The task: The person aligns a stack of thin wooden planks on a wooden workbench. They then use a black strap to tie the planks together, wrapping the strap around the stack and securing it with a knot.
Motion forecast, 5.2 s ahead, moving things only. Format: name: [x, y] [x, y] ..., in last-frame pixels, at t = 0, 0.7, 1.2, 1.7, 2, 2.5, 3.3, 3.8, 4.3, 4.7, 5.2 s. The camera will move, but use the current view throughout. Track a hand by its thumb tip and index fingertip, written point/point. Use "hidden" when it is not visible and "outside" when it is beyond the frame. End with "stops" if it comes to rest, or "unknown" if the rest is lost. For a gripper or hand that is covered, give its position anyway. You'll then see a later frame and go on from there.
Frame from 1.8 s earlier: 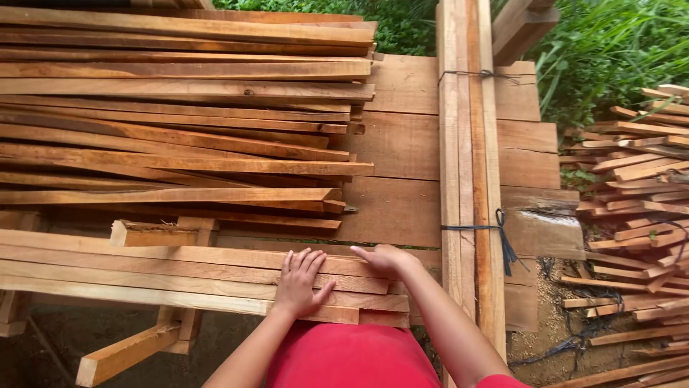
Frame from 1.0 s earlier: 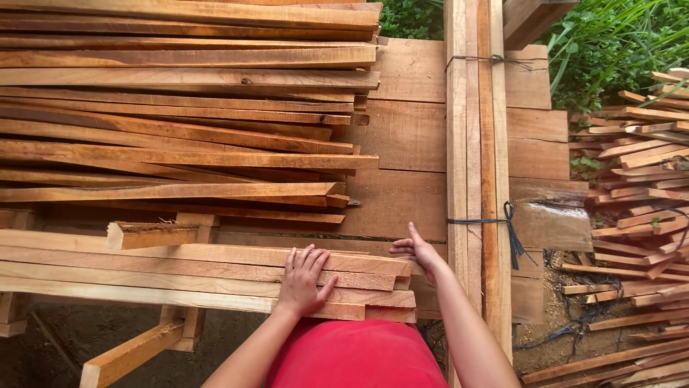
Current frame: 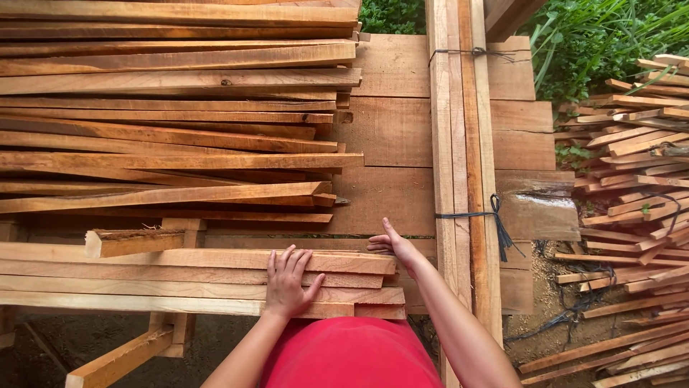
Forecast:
stack of thin wooden planks: [200, 280] [196, 279] [191, 278] [188, 276] [185, 276] [181, 275] [184, 274] [183, 274] [192, 280] [193, 282] [188, 284]
left hand: [323, 275]/[312, 252] [323, 272]/[309, 249] [322, 271]/[309, 250] [322, 270]/[311, 250] [322, 268]/[312, 247] [320, 268]/[314, 246] [315, 268]/[311, 246] [327, 264]/[324, 246] [343, 283]/[331, 250] [331, 272]/[327, 251] [317, 268]/[312, 253]
right hand: [385, 218]/[371, 239] [379, 213]/[359, 233] [353, 238]/[354, 244] [345, 247]/[344, 252] [344, 247]/[342, 251] [346, 249]/[343, 252] [352, 261]/[346, 258] [363, 261]/[358, 260] [404, 219]/[396, 233] [397, 217]/[390, 235] [400, 210]/[376, 227]

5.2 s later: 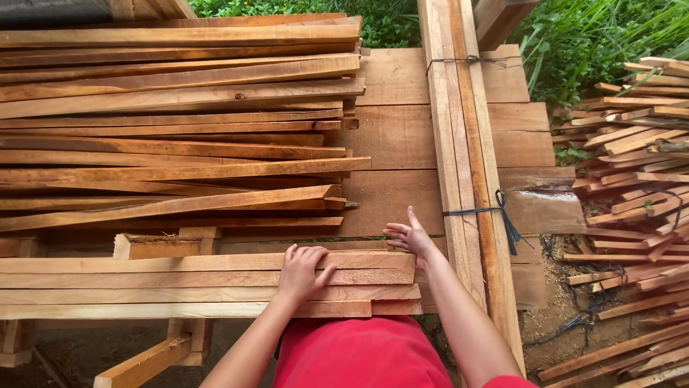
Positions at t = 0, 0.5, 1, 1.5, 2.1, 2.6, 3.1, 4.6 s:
stack of thin wooden planks: [209, 287] [213, 283] [216, 280] [226, 281] [215, 287] [211, 283] [217, 285] [205, 291]
left hand: [333, 267]/[327, 253] [324, 270]/[315, 252] [326, 270]/[317, 254] [328, 269]/[318, 252] [330, 271]/[320, 252] [330, 268]/[319, 251] [327, 270]/[317, 253] [332, 291]/[321, 254]
right hand: [410, 206]/[387, 226] [393, 207]/[370, 226] [410, 252]/[405, 254] [388, 249]/[396, 263] [393, 201]/[380, 222] [396, 202]/[369, 226] [424, 242]/[411, 251] [399, 221]/[374, 240]

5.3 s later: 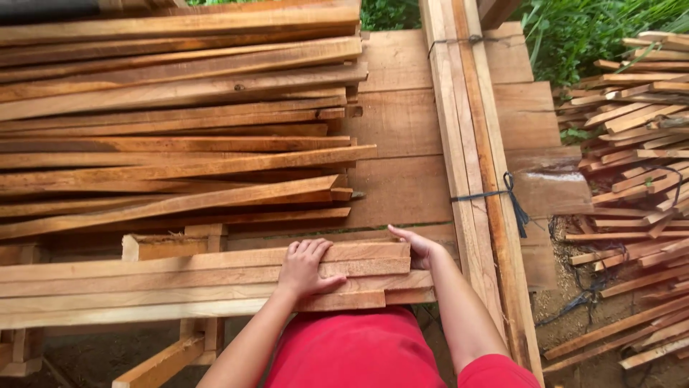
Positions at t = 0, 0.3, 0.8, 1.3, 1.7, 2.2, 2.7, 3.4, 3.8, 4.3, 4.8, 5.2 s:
right hand: [393, 225]/[391, 243] [390, 236]/[386, 249] [397, 234]/[397, 251] [402, 232]/[401, 243] [381, 259]/[393, 241] [382, 257]/[396, 240] [392, 241]/[396, 242] [417, 234]/[414, 247] [424, 229]/[414, 240] [424, 274]/[431, 272] [427, 262]/[428, 261] [413, 271]/[406, 269]

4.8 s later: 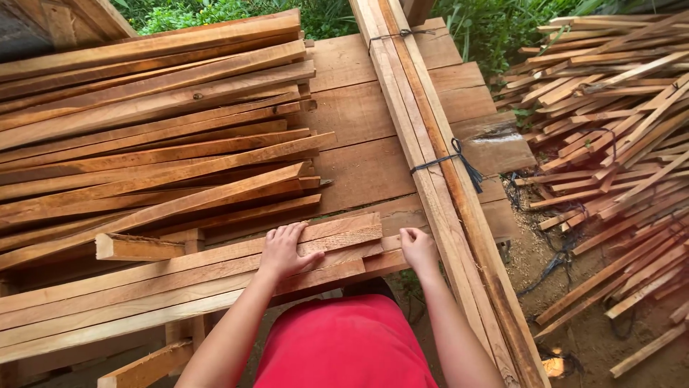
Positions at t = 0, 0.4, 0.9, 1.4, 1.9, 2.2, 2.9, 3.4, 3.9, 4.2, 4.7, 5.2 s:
left hand: [321, 254]/[307, 225] [325, 263]/[311, 224] [326, 267]/[313, 226] [320, 293]/[312, 245] [325, 294]/[315, 246] [324, 289]/[317, 244] [328, 286]/[314, 240] [325, 273]/[311, 237] stops
right hand: [401, 232]/[403, 233] [390, 245]/[384, 246] [390, 247]/[388, 243] [354, 257]/[361, 257] [356, 255]/[364, 260] [381, 245]/[386, 244] [373, 191]/[376, 213] [371, 200]/[368, 226] [368, 203]/[365, 226] [370, 202]/[368, 228] [402, 218]/[402, 229] [421, 245]/[388, 244]

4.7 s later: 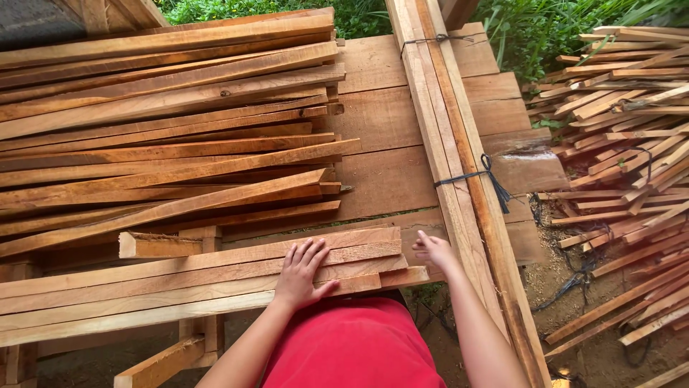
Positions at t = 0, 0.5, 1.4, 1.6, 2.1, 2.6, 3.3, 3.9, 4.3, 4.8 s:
left hand: [338, 284]/[329, 248] [337, 282]/[327, 250] [339, 299]/[329, 247] [336, 300]/[329, 247] [336, 301]/[331, 248] [337, 302]/[331, 249] [338, 301]/[331, 249] [325, 302]/[330, 250] [332, 301]/[329, 280] [381, 290]/[378, 272]
right hand: [420, 230]/[419, 240] [438, 261]/[404, 256] [421, 262]/[403, 252] [418, 262]/[390, 256] [368, 279]/[367, 274] [383, 277]/[383, 273] [456, 236]/[437, 236] [409, 234]/[396, 237] [406, 229]/[393, 232] [405, 231]/[389, 235]

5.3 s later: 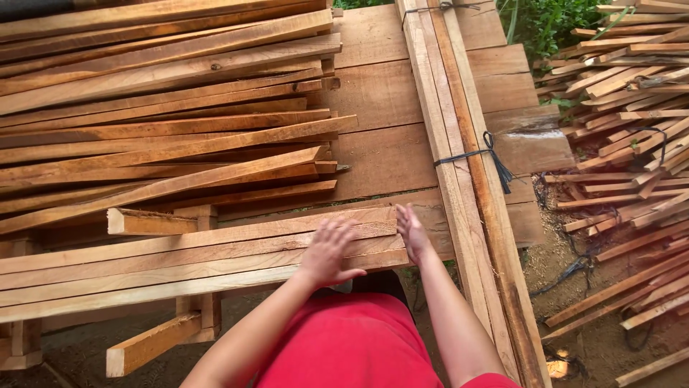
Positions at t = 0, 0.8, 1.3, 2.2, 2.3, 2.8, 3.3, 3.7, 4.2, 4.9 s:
stack of thin wooden planks: [205, 262] [202, 264] [206, 258] [203, 260] [203, 259] [183, 260] [163, 267] [129, 270] [123, 268] [77, 281]
left hand: [366, 273]/[356, 235] [337, 265]/[315, 217] [338, 263]/[317, 216] [339, 264]/[317, 216] [337, 264]/[317, 216] [333, 260]/[313, 214] [312, 257]/[303, 217] [203, 285]/[203, 236] [195, 284]/[196, 242] [126, 289]/[113, 252]
right hand: [411, 204]/[396, 205] [403, 183]/[387, 188] [392, 196]/[390, 202] [395, 204]/[390, 203] [395, 204]/[390, 203] [334, 266]/[330, 219] [294, 256]/[295, 217] [242, 275]/[244, 230] [239, 274]/[242, 230] [123, 277]/[144, 246]

